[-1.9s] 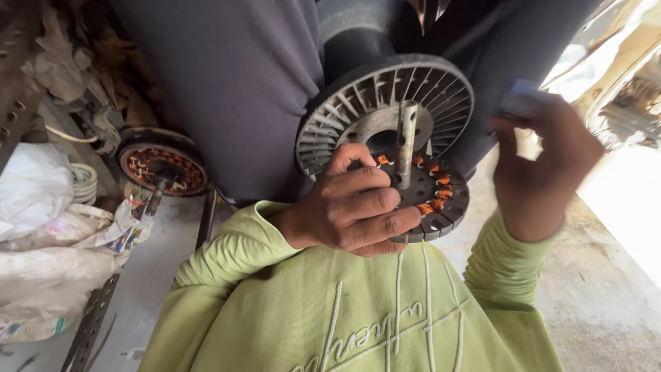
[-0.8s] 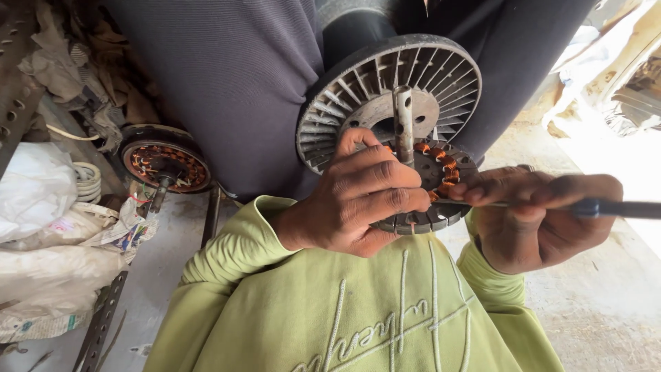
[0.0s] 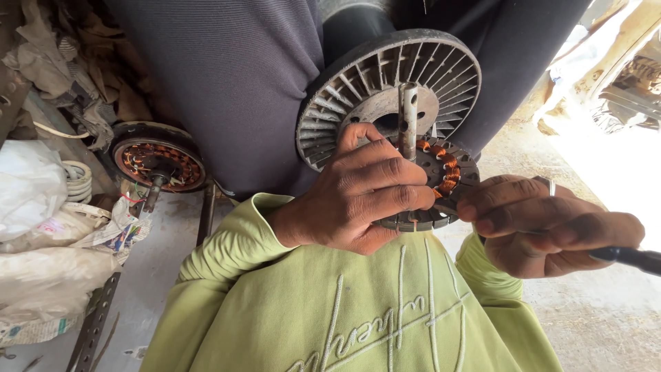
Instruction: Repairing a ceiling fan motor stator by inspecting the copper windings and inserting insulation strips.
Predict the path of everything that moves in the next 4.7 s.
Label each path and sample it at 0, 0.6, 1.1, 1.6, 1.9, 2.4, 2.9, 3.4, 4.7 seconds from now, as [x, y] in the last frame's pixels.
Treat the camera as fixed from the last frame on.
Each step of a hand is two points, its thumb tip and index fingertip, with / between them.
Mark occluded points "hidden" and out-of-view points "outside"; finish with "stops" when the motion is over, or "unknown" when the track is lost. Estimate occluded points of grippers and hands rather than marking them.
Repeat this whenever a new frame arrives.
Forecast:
fan stator with copper windings and shaft: [416, 183] [415, 181] [413, 178] [423, 180] [431, 180] stops
blue-handled screwdriver: [589, 251] [568, 282] [523, 282] [611, 257] [619, 249] [601, 247] [586, 235] [582, 255] [603, 259]
left hand: [403, 225]/[429, 203] [402, 225]/[431, 201] [414, 215]/[427, 193] [416, 220]/[429, 199] [419, 227]/[430, 202] [413, 221]/[429, 207] [425, 212]/[439, 218] [419, 205]/[442, 217] [412, 218]/[432, 201]
right hand: [556, 249]/[554, 228] [494, 246]/[510, 244] [472, 242]/[482, 239] [646, 255]/[583, 237] [559, 246]/[571, 234] [563, 254]/[542, 240] [587, 246]/[569, 230] [505, 249]/[515, 247] [531, 231]/[535, 241]

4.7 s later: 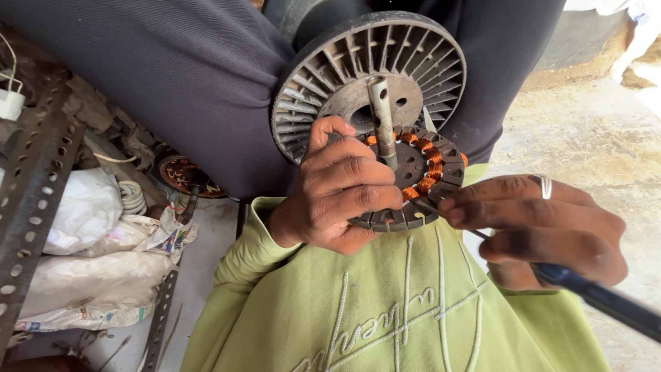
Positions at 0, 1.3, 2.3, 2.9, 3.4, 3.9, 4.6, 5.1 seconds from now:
fan stator with copper windings and shaft: [400, 178] [385, 189] [335, 200] [322, 233] [387, 354] outside stops
blue-handled screwdriver: [542, 270] [531, 213] [489, 193] [621, 206] [456, 224] stops
orange-handled scissors: [444, 143] [444, 143] [444, 143] [444, 143] [444, 143] [422, 127] [387, 131] [381, 154]
left hand: [383, 220]/[397, 203] [389, 226]/[395, 206] [394, 231]/[389, 204] [391, 228]/[379, 202] [358, 259]/[323, 212] [363, 176]/[351, 173] [353, 219]/[355, 215] [371, 253]/[372, 252]
right hand: [489, 235]/[496, 245] [497, 194]/[506, 185] [517, 180]/[527, 164] [607, 200]/outside [460, 157]/[463, 145] [414, 194]/[429, 187] [400, 203]/[416, 187] [373, 232]/[395, 192]

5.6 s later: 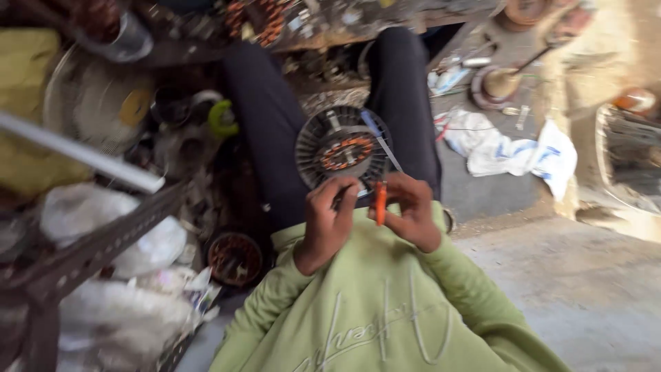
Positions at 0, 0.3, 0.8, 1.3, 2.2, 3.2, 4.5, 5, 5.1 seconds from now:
orange-handled scissors: [380, 198] [378, 206] [385, 208] [387, 209] [402, 173] [385, 191] [392, 211] stops
small white insulation strip: hidden hidden [355, 181] [354, 184] hidden [370, 196] [362, 186] [357, 188] [357, 190]
left hand: [354, 186]/[355, 184] [353, 181]/[352, 178] [357, 185]/[358, 185] [355, 187]/[357, 192] [328, 179]/[332, 170] [367, 197]/[363, 194] [365, 188]/[363, 190] [364, 191]/[363, 194] [364, 193]/[363, 195]
right hand: [370, 213]/[375, 187] [381, 235]/[372, 199] [396, 229]/[379, 201] [402, 228]/[385, 206] [408, 190]/[413, 177] [380, 199]/[385, 181] [404, 238]/[389, 211] stops

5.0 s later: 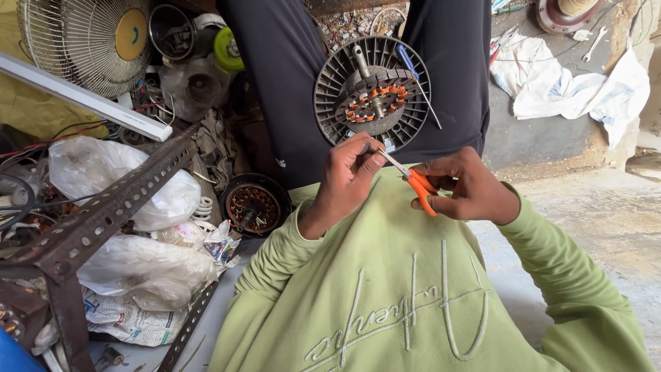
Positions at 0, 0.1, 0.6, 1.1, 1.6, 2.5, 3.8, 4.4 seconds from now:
fan stator with copper windings and shaft: [374, 99] [374, 99] [374, 99] [374, 99] [374, 99] [374, 99] [360, 107] [358, 104]
orange-handled scissors: [413, 179] [413, 180] [434, 159] [428, 135] [427, 140] [404, 152] stops
small white insulation strip: [376, 150] [376, 151] hidden hidden hidden [380, 163] hidden hidden
left hand: [384, 154]/[382, 156] [383, 155]/[382, 157] [381, 157]/[379, 160] [355, 142]/[356, 133] [355, 145]/[356, 133] [377, 162]/[373, 163] [370, 121]/[364, 107] [365, 122]/[368, 102]
right hand: [423, 206]/[411, 178] [423, 206]/[412, 178] [428, 183]/[420, 171] [433, 154]/[445, 154] [432, 159]/[443, 148] [383, 169]/[386, 167] [387, 114]/[380, 111] [374, 117]/[368, 105]

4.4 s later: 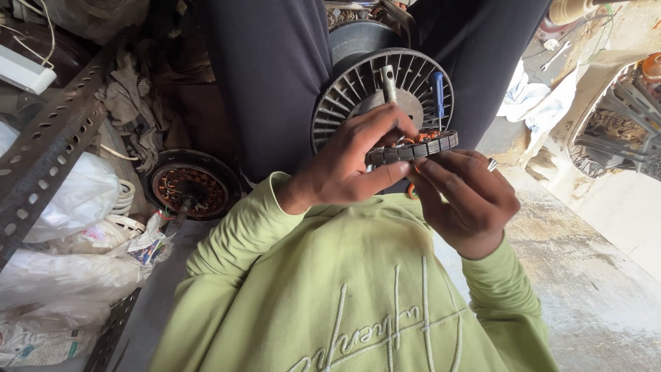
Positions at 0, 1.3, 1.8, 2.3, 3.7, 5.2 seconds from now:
fan stator with copper windings and shaft: [407, 149] [399, 140] [402, 143] [402, 137] [411, 141] [425, 135]
left hand: [406, 169]/[412, 139] [414, 169]/[405, 142] [415, 174]/[411, 149] [419, 165]/[407, 132] [352, 159]/[366, 149] [413, 189]/[411, 181]
right hand: [415, 160]/[420, 153] [427, 166]/[452, 162] [429, 167]/[456, 167] [428, 157]/[456, 159] [435, 140]/[447, 140] [412, 183]/[447, 202]

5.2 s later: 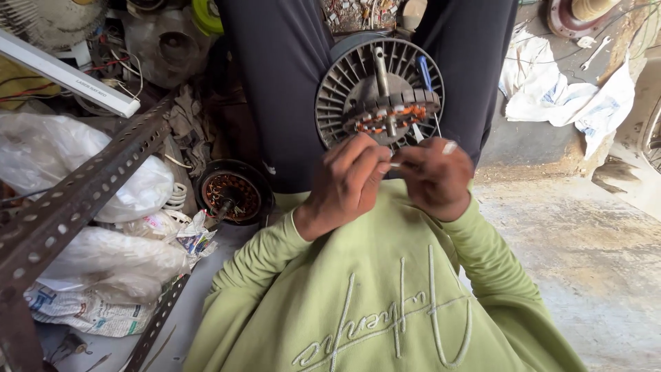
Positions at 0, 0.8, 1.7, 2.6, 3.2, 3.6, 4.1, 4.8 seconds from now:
small white insulation strip: [393, 164] [400, 119] hidden hidden hidden hidden hidden hidden
left hand: [386, 161]/[384, 155] [377, 115]/[375, 88] [381, 123]/[375, 108] [363, 119]/[372, 96] [377, 117]/[373, 94] [380, 120]/[379, 101] [379, 114]/[381, 105] [382, 131]/[384, 101]
right hand: [391, 161]/[419, 171] [410, 119]/[414, 116] [396, 117]/[396, 111] [398, 113]/[388, 103] [397, 117]/[417, 117] [397, 128]/[424, 126] [403, 129]/[427, 138] [400, 124]/[423, 132]

